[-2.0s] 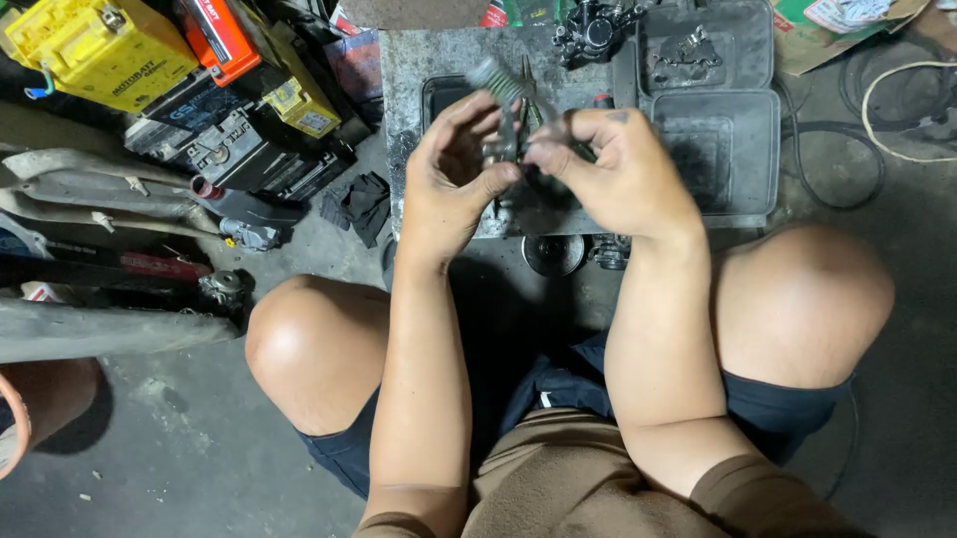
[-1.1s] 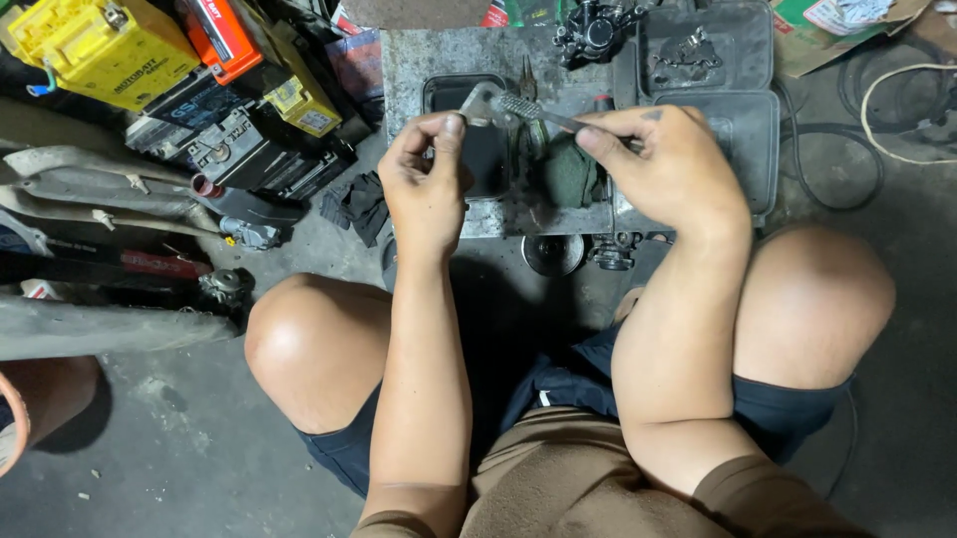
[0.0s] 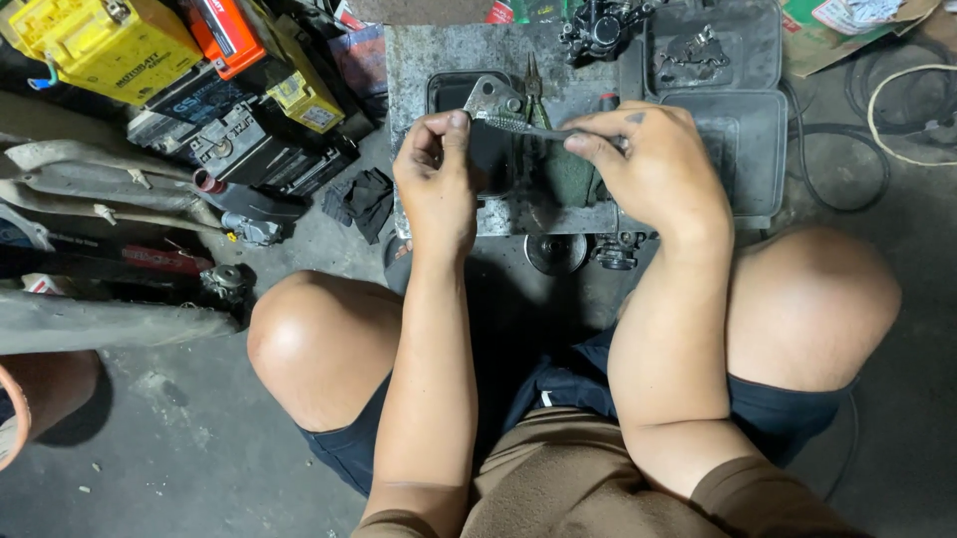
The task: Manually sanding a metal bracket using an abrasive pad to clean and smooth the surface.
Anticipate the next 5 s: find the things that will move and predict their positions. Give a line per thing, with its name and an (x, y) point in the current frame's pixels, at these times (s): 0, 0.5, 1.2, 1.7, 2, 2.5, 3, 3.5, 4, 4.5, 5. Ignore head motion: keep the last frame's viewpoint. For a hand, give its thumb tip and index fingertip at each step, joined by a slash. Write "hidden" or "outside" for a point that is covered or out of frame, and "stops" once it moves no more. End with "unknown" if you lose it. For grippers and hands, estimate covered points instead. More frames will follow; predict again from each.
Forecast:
curved metal bracket: (468, 111) (467, 126) (464, 126) (443, 121) (435, 122) (452, 124) (449, 108) (485, 113) (494, 124) (456, 110) (461, 107)
toothbrush with green tip: (565, 136) (546, 129) (526, 176) (526, 184) (537, 191) (526, 123) (580, 118) (582, 127) (563, 118) (569, 127) (580, 131)
left hand: (452, 116)/(465, 124) (428, 117)/(469, 115) (371, 132)/(470, 102) (430, 126)/(438, 97) (422, 128)/(425, 103) (428, 119)/(444, 110) (433, 110)/(440, 117) (475, 125)/(481, 132) (483, 133)/(493, 137) (443, 117)/(454, 123) (445, 118)/(454, 124)
right hand: (572, 133)/(568, 127) (561, 132)/(556, 127) (538, 180)/(528, 181) (538, 190)/(537, 183) (552, 194)/(550, 189) (533, 129)/(528, 124) (593, 120)/(589, 122) (602, 141)/(593, 129) (576, 130)/(571, 114) (583, 138)/(585, 119) (593, 140)/(591, 120)

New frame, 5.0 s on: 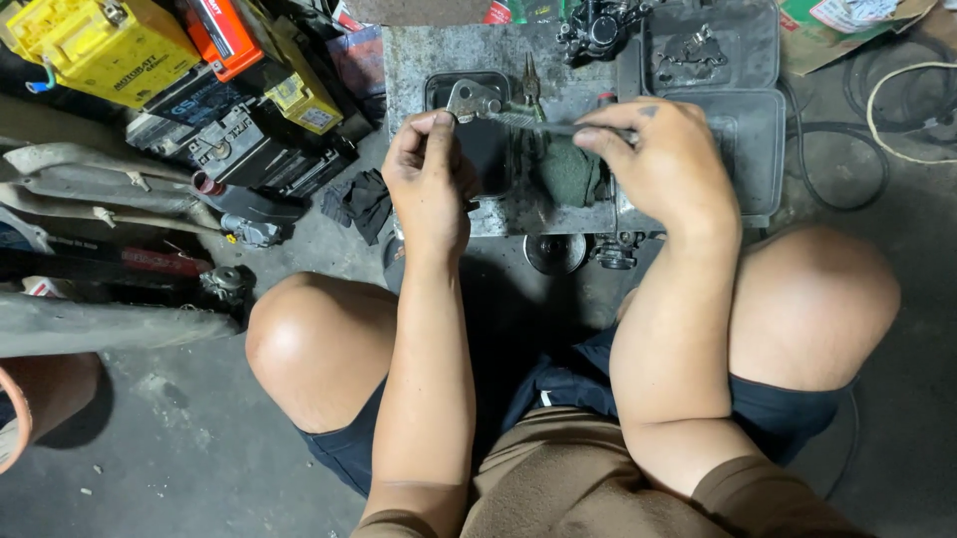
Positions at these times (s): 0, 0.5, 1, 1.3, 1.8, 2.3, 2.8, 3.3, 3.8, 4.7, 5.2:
curved metal bracket: (455, 109) (478, 123) (473, 119) (484, 121) (478, 121) (492, 130) (535, 131) (511, 119) (497, 100) (441, 107) (432, 111)
toothbrush with green tip: (574, 131) (568, 119) (571, 118) (563, 110) (558, 111) (577, 83) (608, 66) (577, 105) (562, 155) (544, 159) (527, 167)
left hand: (440, 121)/(448, 126) (466, 130)/(471, 133) (462, 130)/(465, 133) (472, 134)/(477, 134) (467, 134)/(470, 134) (492, 154)/(499, 115) (536, 164)/(543, 125) (518, 150)/(513, 101) (394, 139)/(499, 97) (435, 126)/(457, 87) (426, 130)/(446, 94)
right hand: (587, 140)/(585, 121) (583, 132)/(574, 127) (583, 134)/(569, 129) (577, 128)/(566, 127) (573, 129)/(562, 134) (565, 114)/(570, 119) (583, 109)/(592, 110) (592, 122)/(586, 111) (577, 164)/(578, 158) (558, 168)/(554, 163) (544, 176)/(540, 170)

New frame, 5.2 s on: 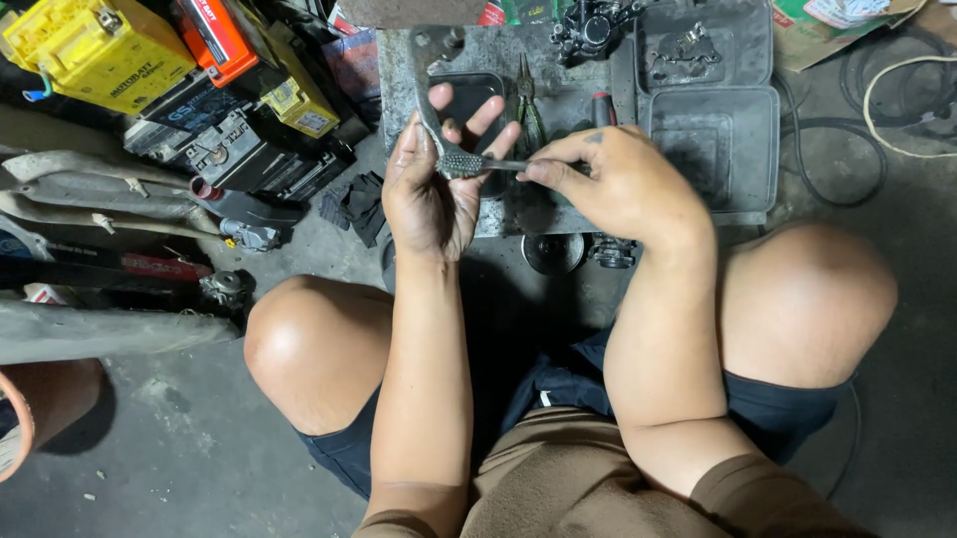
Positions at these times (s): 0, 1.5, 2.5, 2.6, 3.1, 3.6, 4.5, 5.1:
curved metal bracket: (426, 111) (404, 116) (441, 106) (445, 104) (474, 99) (563, 133) (569, 106) (602, 61)
toothbrush with green tip: (520, 166) (531, 128) (493, 175) stops
dark green cloth pad: (558, 194) (558, 194) (558, 194) (577, 169) (688, 158) hidden hidden hidden
left hand: (420, 130)/(440, 93) (392, 125)/(412, 90) (434, 114)/(451, 98) (438, 111)/(456, 97) (466, 113)/(490, 110) (533, 136)/(542, 170) (454, 94)/(506, 70) (558, 154)/(571, 150)
right hand: (539, 175)/(536, 168) (554, 153)/(544, 134) (568, 172)/(579, 149) (575, 168)/(580, 150) (613, 97)/(639, 68) (655, 107)/(682, 64) (609, 133)/(625, 116) (629, 115)/(618, 102)

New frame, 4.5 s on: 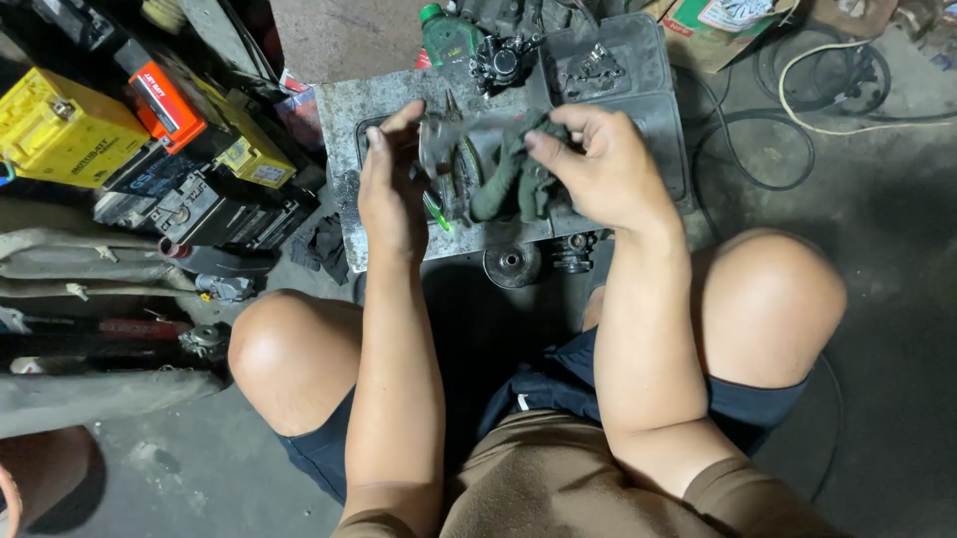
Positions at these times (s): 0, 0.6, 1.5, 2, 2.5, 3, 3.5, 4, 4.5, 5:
curved metal bracket: (478, 126) (497, 84) (488, 76) (488, 78) (470, 82) (485, 89) (492, 89) (489, 88) (487, 83) (483, 91)
dark green cloth pad: (523, 167) (504, 140) (462, 130) (466, 125) (454, 132) (474, 144) (467, 140) (468, 139) (481, 139) (472, 144)
left hand: (373, 128)/(421, 103) (478, 168)/(494, 164) (487, 161)/(439, 137) (490, 161)/(459, 141) (478, 164)/(454, 144) (488, 165)/(474, 161) (489, 164)/(470, 157) (488, 164)/(473, 156) (506, 166)/(482, 159) (487, 166)/(469, 157)
right hand: (516, 143)/(533, 128) (524, 125)/(515, 115) (502, 136)/(493, 101) (501, 134)/(496, 98) (479, 137)/(477, 140) (475, 141)/(492, 133) (475, 149)/(485, 132) (509, 117)/(506, 149) (502, 120)/(503, 132) (469, 143)/(485, 114)

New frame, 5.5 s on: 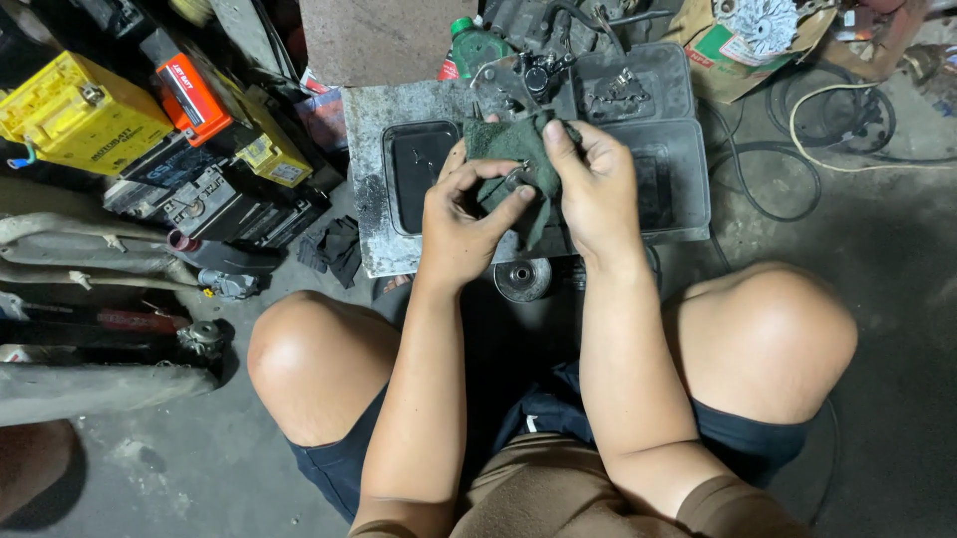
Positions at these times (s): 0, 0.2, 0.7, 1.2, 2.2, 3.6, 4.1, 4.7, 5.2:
curved metal bracket: (526, 105) (527, 102) (559, 130) (563, 154) (560, 192) (553, 211) (539, 199) (528, 199) (536, 200)
dark green cloth pad: (517, 157) (523, 153) (544, 155) (551, 145) (568, 148) (568, 152) (574, 175) (567, 183) (579, 192)
left hand: (537, 189)/(523, 170) (538, 191)/(524, 172) (556, 206)/(540, 193) (557, 198)/(542, 182) (524, 176)/(533, 199) (504, 204)/(504, 238) (482, 195)/(474, 223) (475, 193)/(478, 213) (470, 188)/(482, 212)
right hand: (552, 124)/(539, 137) (553, 124)/(542, 136) (567, 124)/(561, 133) (589, 114)/(575, 119) (600, 114)/(584, 107) (582, 131)/(589, 122) (578, 185)/(579, 136) (609, 197)/(598, 135) (575, 175)/(569, 138)

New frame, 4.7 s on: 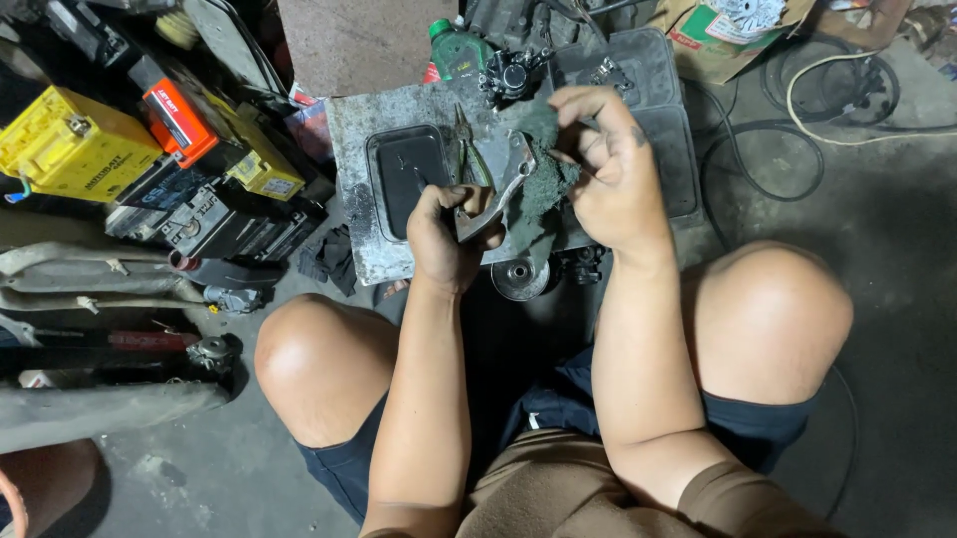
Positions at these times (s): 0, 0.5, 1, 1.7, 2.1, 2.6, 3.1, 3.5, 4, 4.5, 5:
curved metal bracket: (505, 197) (514, 198) (528, 191) (536, 209) (528, 204) (506, 208) (464, 133) (476, 120) (429, 173) (396, 183) (388, 184)
dark green cloth pad: (541, 179) (556, 187) (558, 154) (556, 162) (544, 153) (520, 170) (469, 173) (480, 169) (468, 193) (456, 199) (454, 202)
left hand: (454, 194)/(458, 215) (449, 190)/(462, 213) (455, 198)/(479, 191) (498, 215)/(490, 230) (482, 214)/(481, 229) (483, 197)/(484, 234) (410, 187)/(451, 188) (397, 179)/(417, 140) (371, 156)/(393, 133) (317, 200)/(333, 168) (309, 208)/(326, 171)
right hand: (586, 190)/(567, 129) (552, 170)/(542, 134) (557, 143)/(549, 103) (544, 140)/(554, 116) (552, 121)/(553, 101) (527, 129)/(518, 126) (445, 207)/(446, 179) (461, 168)/(462, 161) (454, 223)/(465, 194) (436, 227)/(433, 206) (429, 222)/(444, 220)

